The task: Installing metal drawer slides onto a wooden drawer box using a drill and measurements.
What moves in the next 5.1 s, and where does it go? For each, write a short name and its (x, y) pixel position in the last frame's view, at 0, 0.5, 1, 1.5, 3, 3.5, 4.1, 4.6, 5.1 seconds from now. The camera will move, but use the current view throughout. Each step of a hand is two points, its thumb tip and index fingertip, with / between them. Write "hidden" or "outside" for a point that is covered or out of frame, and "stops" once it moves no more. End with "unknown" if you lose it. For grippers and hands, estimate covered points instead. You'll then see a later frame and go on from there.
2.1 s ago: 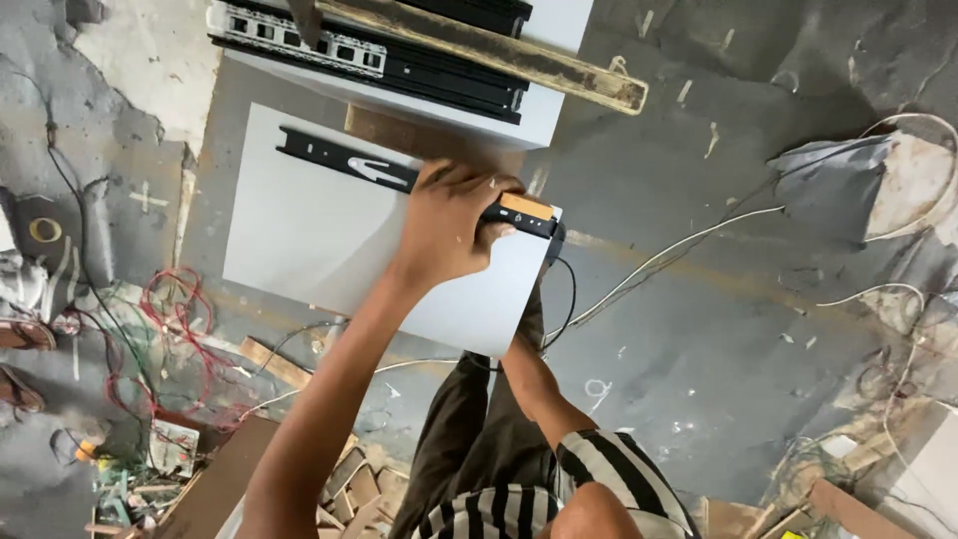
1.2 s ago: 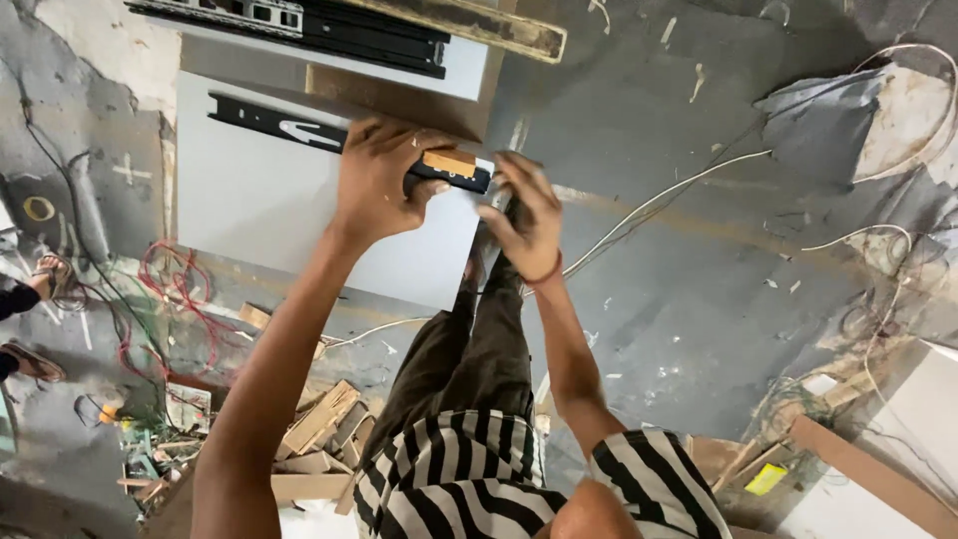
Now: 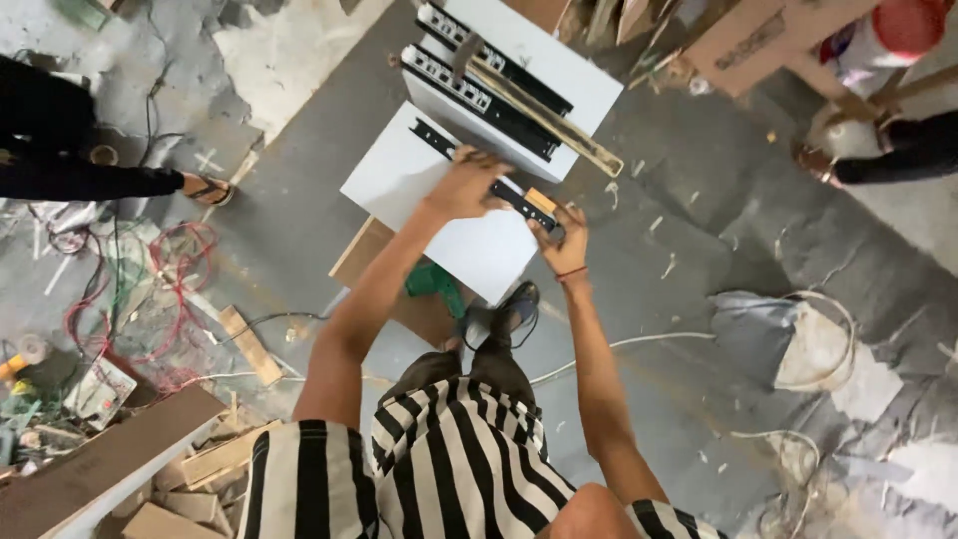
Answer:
black metal drawer slide rail: (485, 177) (480, 178) (481, 181) (483, 177) (484, 176) (477, 183) (481, 188) (477, 193) (475, 196)
small orange wooden block: (540, 201) (539, 204) (541, 205) (543, 202) (501, 175) (495, 180) (488, 178) (471, 172) (467, 177)
left hand: (501, 209)/(506, 170) (451, 172)/(446, 138) (452, 171)/(436, 137) (456, 167)/(438, 135) (496, 197)/(503, 166) (479, 199)/(485, 167) (451, 184)/(457, 153) (450, 189)/(464, 159) (448, 193)/(457, 171)
right hand: (525, 223)/(542, 203) (528, 223)/(544, 208) (526, 225)/(541, 210) (530, 220)/(544, 204) (504, 199)/(514, 183) (489, 204)/(504, 193) (486, 188)/(494, 179) (470, 183)/(478, 179) (468, 192)/(474, 175)

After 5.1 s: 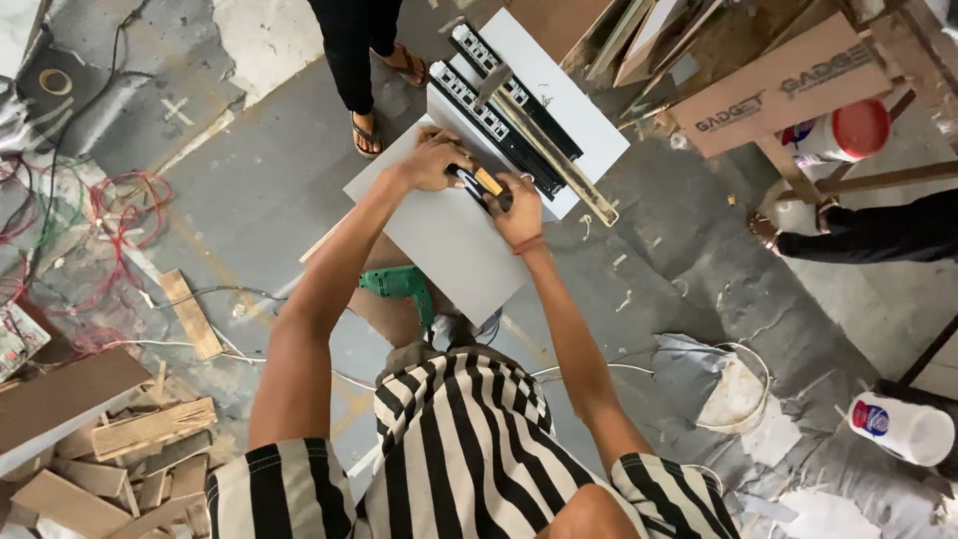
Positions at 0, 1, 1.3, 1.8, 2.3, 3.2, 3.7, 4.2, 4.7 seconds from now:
black metal drawer slide rail: (488, 201) (488, 191) (485, 185) stops
small orange wooden block: (488, 181) (489, 173) (490, 175) (475, 155) (468, 146) stops
left hand: (459, 189)/(474, 171) (459, 181)/(472, 153) (446, 160)/(458, 131) (448, 161)/(457, 131) (448, 162)/(462, 134) (446, 162)/(457, 136) (447, 161)/(459, 136) (447, 161)/(459, 132) (451, 162)/(457, 126)
right hand: (485, 195)/(496, 181) (486, 184)/(496, 177) (486, 184)/(495, 179) (474, 167)/(482, 160) (468, 158)/(474, 152) (466, 157)/(472, 153) (466, 155)/(472, 151) (468, 158)/(473, 149) (461, 154)/(470, 146)

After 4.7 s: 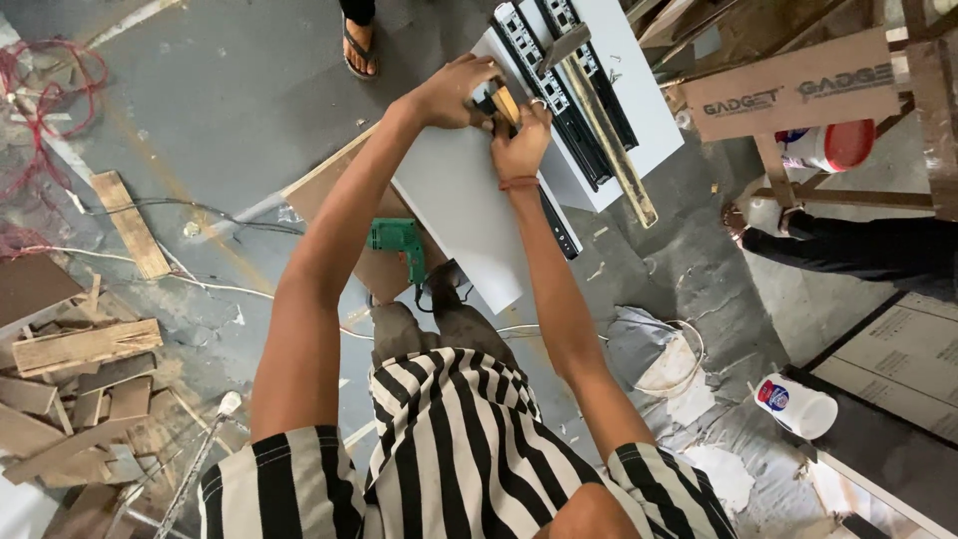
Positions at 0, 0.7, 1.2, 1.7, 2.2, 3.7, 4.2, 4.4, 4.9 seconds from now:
black metal drawer slide rail: (525, 171) (532, 180) (557, 169) (612, 217) (612, 217) (612, 217) (595, 249) (575, 219) (570, 217)
small orange wooden block: (506, 105) (507, 103) (611, 189) (488, 444) (480, 393) (636, 264) (609, 255) (603, 251) (596, 246)
left hand: (488, 126)/(504, 83) (491, 127)/(508, 71) (500, 111)/(521, 73) (479, 105)/(468, 58) (364, 311)/(354, 300) (334, 167)/(335, 158) (588, 260)/(619, 245) (589, 254)/(614, 236) (583, 251)/(599, 236)
right hand: (502, 118)/(513, 110) (506, 118)/(513, 113) (596, 195)/(600, 195) (491, 433)/(480, 437) (477, 388)/(470, 393) (637, 274)/(652, 267) (607, 266)/(620, 256) (601, 266)/(612, 257) (590, 260)/(596, 255)

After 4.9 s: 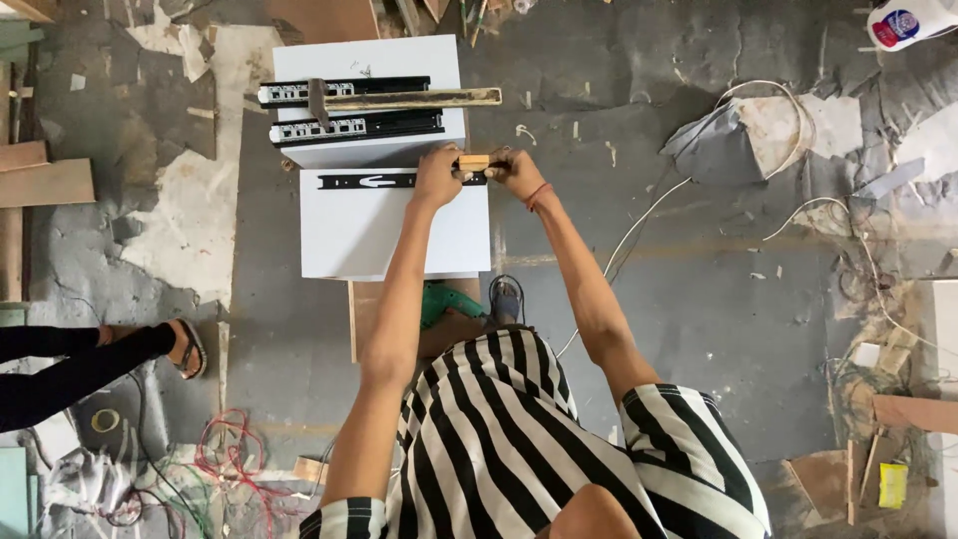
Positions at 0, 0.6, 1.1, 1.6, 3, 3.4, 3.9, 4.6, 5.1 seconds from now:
left hand: (471, 176)/(465, 155) (468, 173)/(465, 158) (468, 200)/(463, 153) (472, 191)/(470, 159) (462, 188)/(447, 159) (430, 178)/(414, 166) (426, 175)/(411, 167) (418, 179)/(402, 164) (469, 183)/(462, 165)
right hand: (484, 173)/(484, 164) (472, 191)/(480, 158) (476, 183)/(482, 159) (479, 184)/(484, 157) (473, 183)/(479, 160) (474, 182)/(480, 163) (473, 181)/(480, 159) (473, 182)/(482, 160) (477, 191)/(477, 168)

